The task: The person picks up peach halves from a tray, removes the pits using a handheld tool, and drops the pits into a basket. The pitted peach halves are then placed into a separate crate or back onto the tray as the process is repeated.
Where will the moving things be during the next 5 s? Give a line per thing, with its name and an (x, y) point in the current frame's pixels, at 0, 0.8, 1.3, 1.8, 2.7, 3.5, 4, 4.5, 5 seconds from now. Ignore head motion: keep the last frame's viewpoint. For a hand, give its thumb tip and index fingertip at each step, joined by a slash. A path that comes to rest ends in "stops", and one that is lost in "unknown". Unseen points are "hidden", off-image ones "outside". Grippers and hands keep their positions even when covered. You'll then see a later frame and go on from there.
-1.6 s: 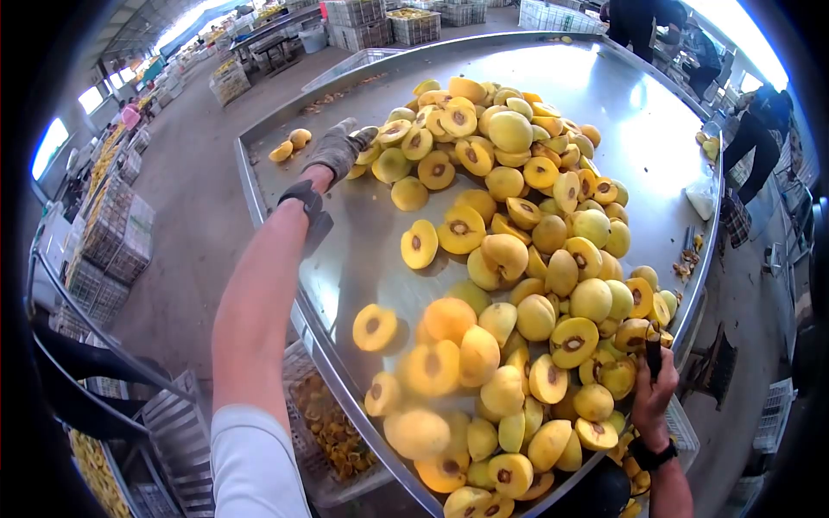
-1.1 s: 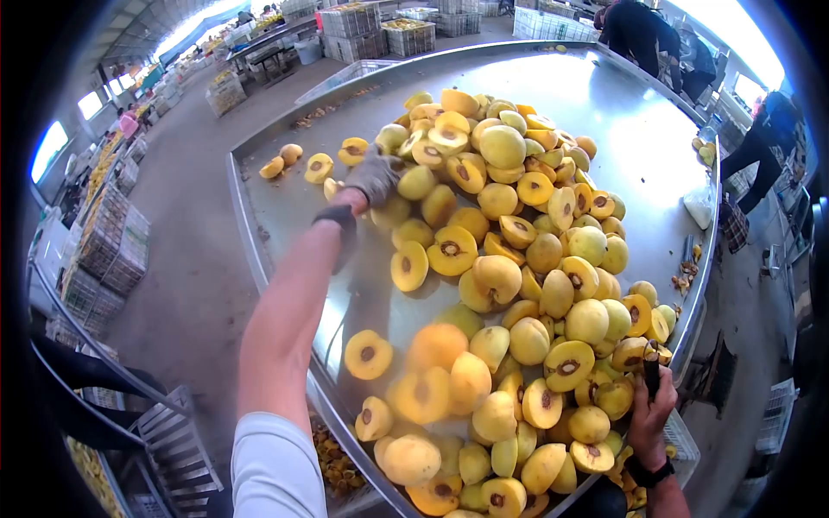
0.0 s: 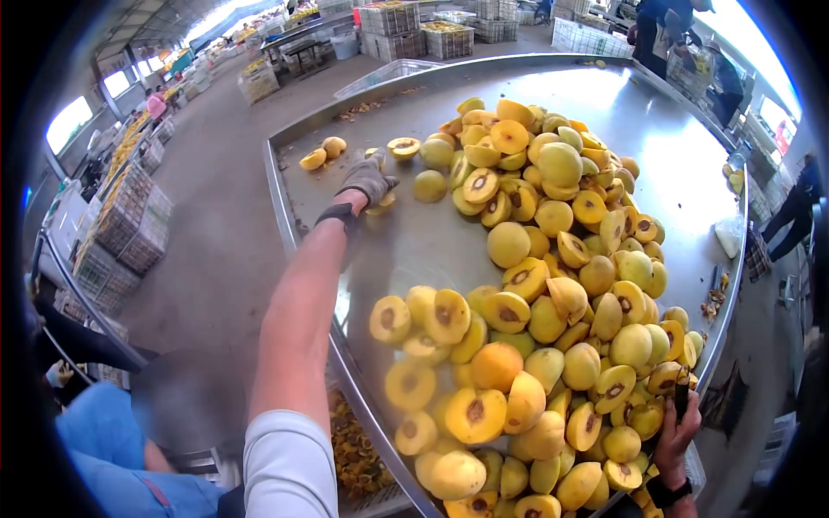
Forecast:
left hand: (393, 174)/(380, 148) (473, 170)/(453, 148) (515, 190)/(505, 183) (542, 281)/(545, 225) (577, 210)/(562, 182) (596, 317)/(607, 252) (627, 183)/(607, 139) (619, 198)/(610, 169) (618, 207)/(614, 179)

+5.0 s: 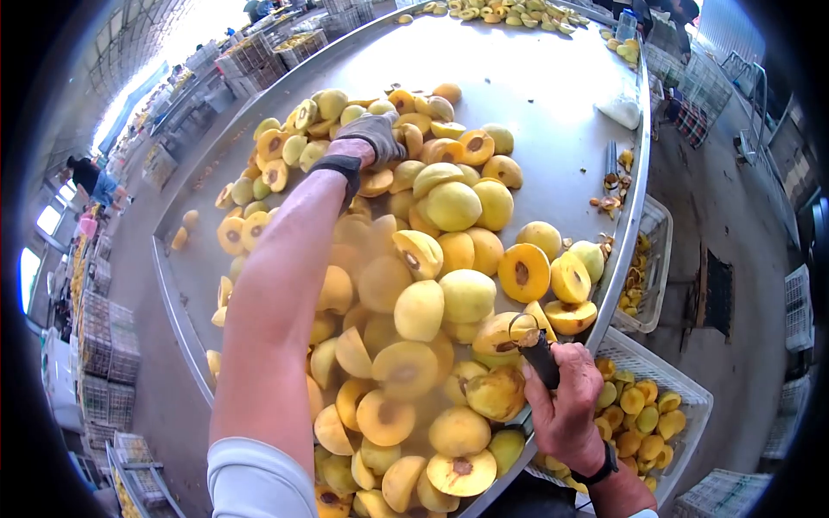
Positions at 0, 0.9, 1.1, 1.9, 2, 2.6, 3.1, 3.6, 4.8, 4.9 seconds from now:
black-handled pitting tool: (540, 357) (542, 351) (539, 354) (539, 351) (541, 348) (539, 355) (497, 428) hidden outside outside
yellow peach half: hidden (347, 245) (333, 307) (306, 489) (304, 482) (341, 458) (335, 449) hidden outside outside
left hand: (403, 147)/(396, 120) (350, 251)/(357, 217) (329, 324)/(339, 273) (330, 512)/(297, 470) (322, 500)/(276, 443) (366, 486)/(328, 426) (381, 490)/(318, 417) outside/(306, 492) outside/(218, 510) outside/(218, 516)
right hand: (531, 367)/(545, 346) (534, 364)/(543, 349) (534, 364)/(542, 348) (532, 361)/(547, 340) (533, 360)/(546, 339) (529, 364)/(541, 347) (471, 448)/(500, 421) (395, 514)/(402, 495) outside outside

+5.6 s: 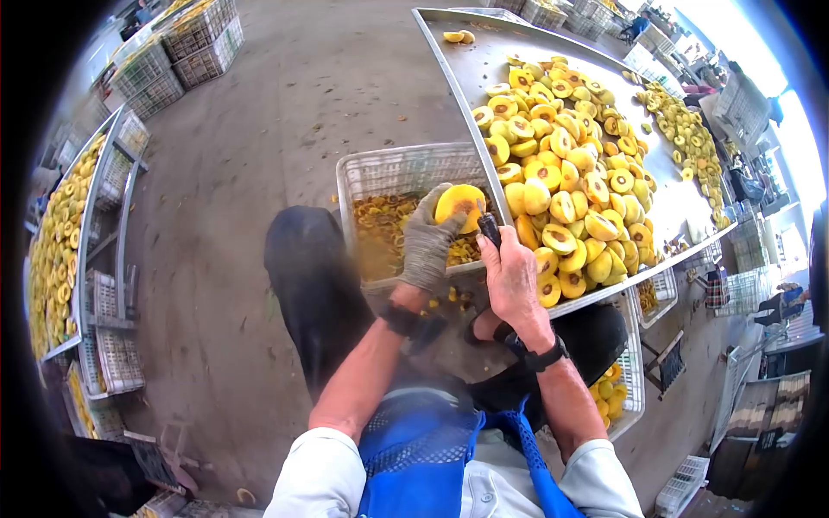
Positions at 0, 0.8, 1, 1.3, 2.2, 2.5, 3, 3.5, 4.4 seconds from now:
black-handled pitting tool: (488, 229) (479, 236) (475, 240) (469, 245) (459, 245) (455, 242) (458, 235) (448, 265) (462, 289)
yellow peach half: (460, 207) (461, 210) (464, 215) (459, 220) (459, 223) (453, 224) (422, 213) (458, 204) hidden
left hand: (465, 205)/(451, 183) (464, 213)/(448, 193) (464, 219)/(449, 190) (467, 228)/(460, 201) (460, 222)/(459, 203) (450, 220)/(451, 204) (421, 227)/(417, 210) (448, 202)/(455, 194) (533, 201)/(534, 168)
right hand: (482, 236)/(492, 241) (472, 243)/(483, 248) (471, 250)/(478, 261) (463, 252)/(476, 263) (461, 250)/(465, 252) (452, 248)/(455, 263) (472, 238)/(465, 245) (448, 270)/(443, 269) (458, 295)/(449, 303)

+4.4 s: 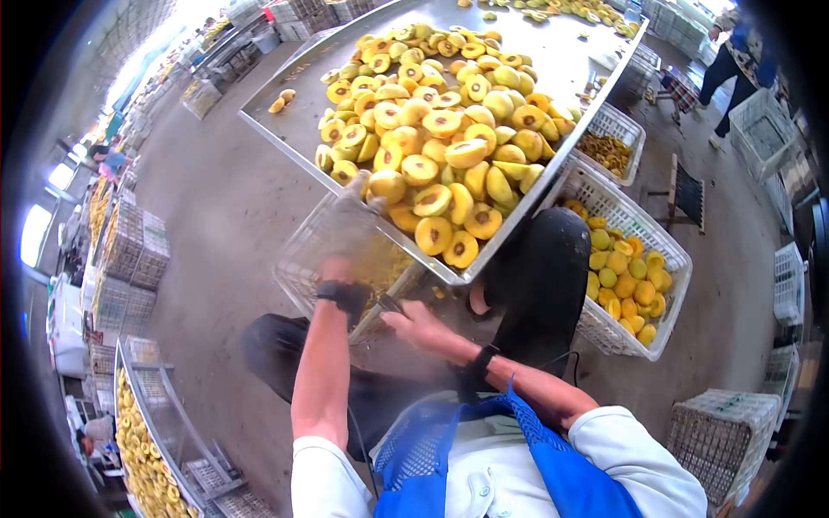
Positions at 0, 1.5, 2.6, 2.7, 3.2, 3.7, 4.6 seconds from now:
black-handled pitting tool: (390, 304) (402, 250) (395, 264) (391, 263) (379, 236) (385, 245) (374, 264)
yellow peach half: (364, 185) (375, 240) (370, 248) (367, 248) (355, 269) (350, 248) (346, 255)
left hand: (380, 195)/(361, 169) (379, 247)/(366, 220) (374, 251)/(354, 224) (370, 249)/(353, 223) (353, 266)/(348, 232) (366, 257)/(337, 229) (350, 254)/(329, 235)
right hand: (386, 312)/(391, 321) (401, 262)/(419, 256) (399, 278)/(409, 273) (393, 274)/(403, 269) (375, 242)/(391, 245) (374, 249)/(373, 254) (375, 276)/(388, 270)

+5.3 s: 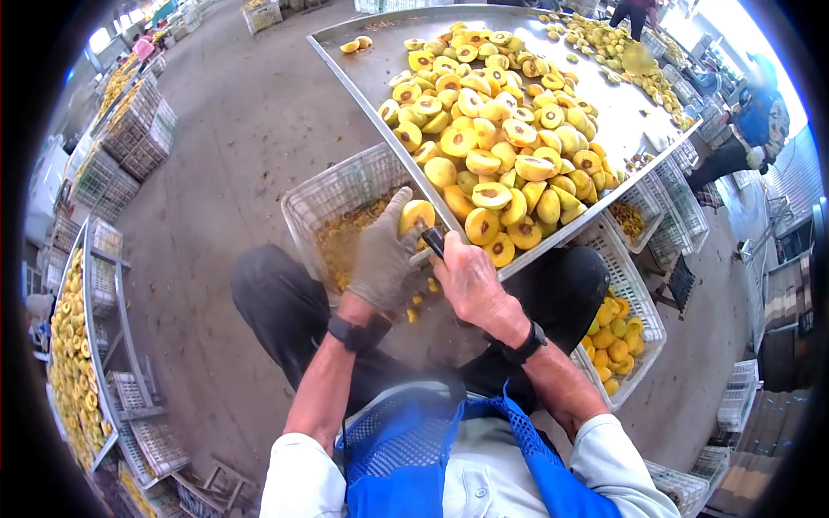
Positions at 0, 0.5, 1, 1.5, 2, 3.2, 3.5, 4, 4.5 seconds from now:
black-handled pitting tool: (434, 242) (431, 247) (430, 248) (432, 252) (426, 257) (423, 268) (420, 270) (409, 262) (402, 251)
yellow peach half: (416, 219) (419, 222) (417, 224) (417, 229) (412, 236) (412, 251) (410, 253) (402, 247) (399, 234)
left hand: (419, 222)/(405, 189) (418, 233)/(413, 191) (419, 232)/(411, 195) (417, 235)/(412, 202) (410, 240)/(407, 210) (407, 215)/(424, 224) (397, 219)/(424, 226) (388, 214)/(414, 221) (382, 205)/(403, 208)
right hand: (438, 255)/(452, 252) (447, 265)/(454, 258) (432, 262)/(445, 262) (429, 274)/(436, 268) (428, 270)/(440, 270) (422, 280)/(437, 290) (420, 280)/(438, 290) (411, 274)/(425, 282) (410, 260)/(419, 266)

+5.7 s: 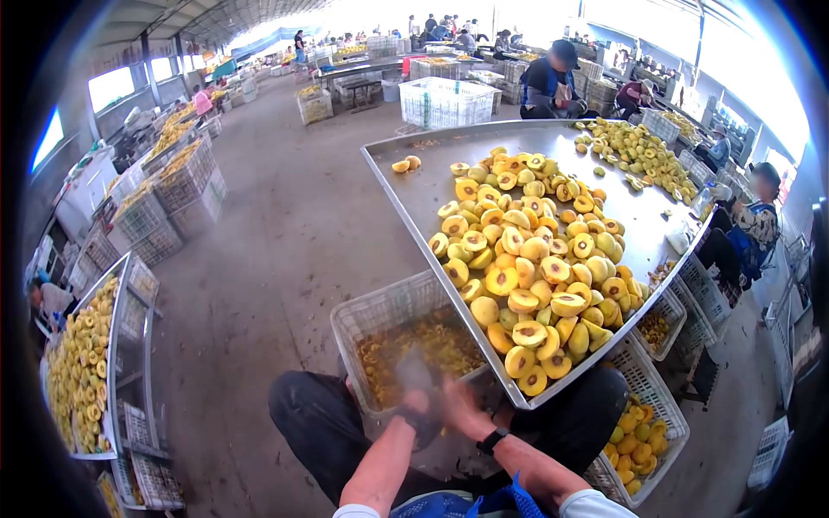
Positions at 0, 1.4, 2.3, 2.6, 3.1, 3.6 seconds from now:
black-handled pitting tool: (435, 378) (458, 377) hidden hidden (474, 398) (490, 393)
yellow peach half: (528, 333) (528, 333) (528, 333) (548, 359) (529, 338) (512, 327)
left hand: (422, 343)/(420, 351) (433, 329)/(452, 325) (524, 369)/(521, 342) (550, 373)/(552, 345) (531, 350)/(539, 316) (526, 330)/(516, 315)
right hand: (442, 393)/(447, 383) (460, 389)/(463, 377) (476, 401)/(474, 388) (463, 405)/(465, 387) (471, 404)/(475, 392) (485, 396)/(485, 397)

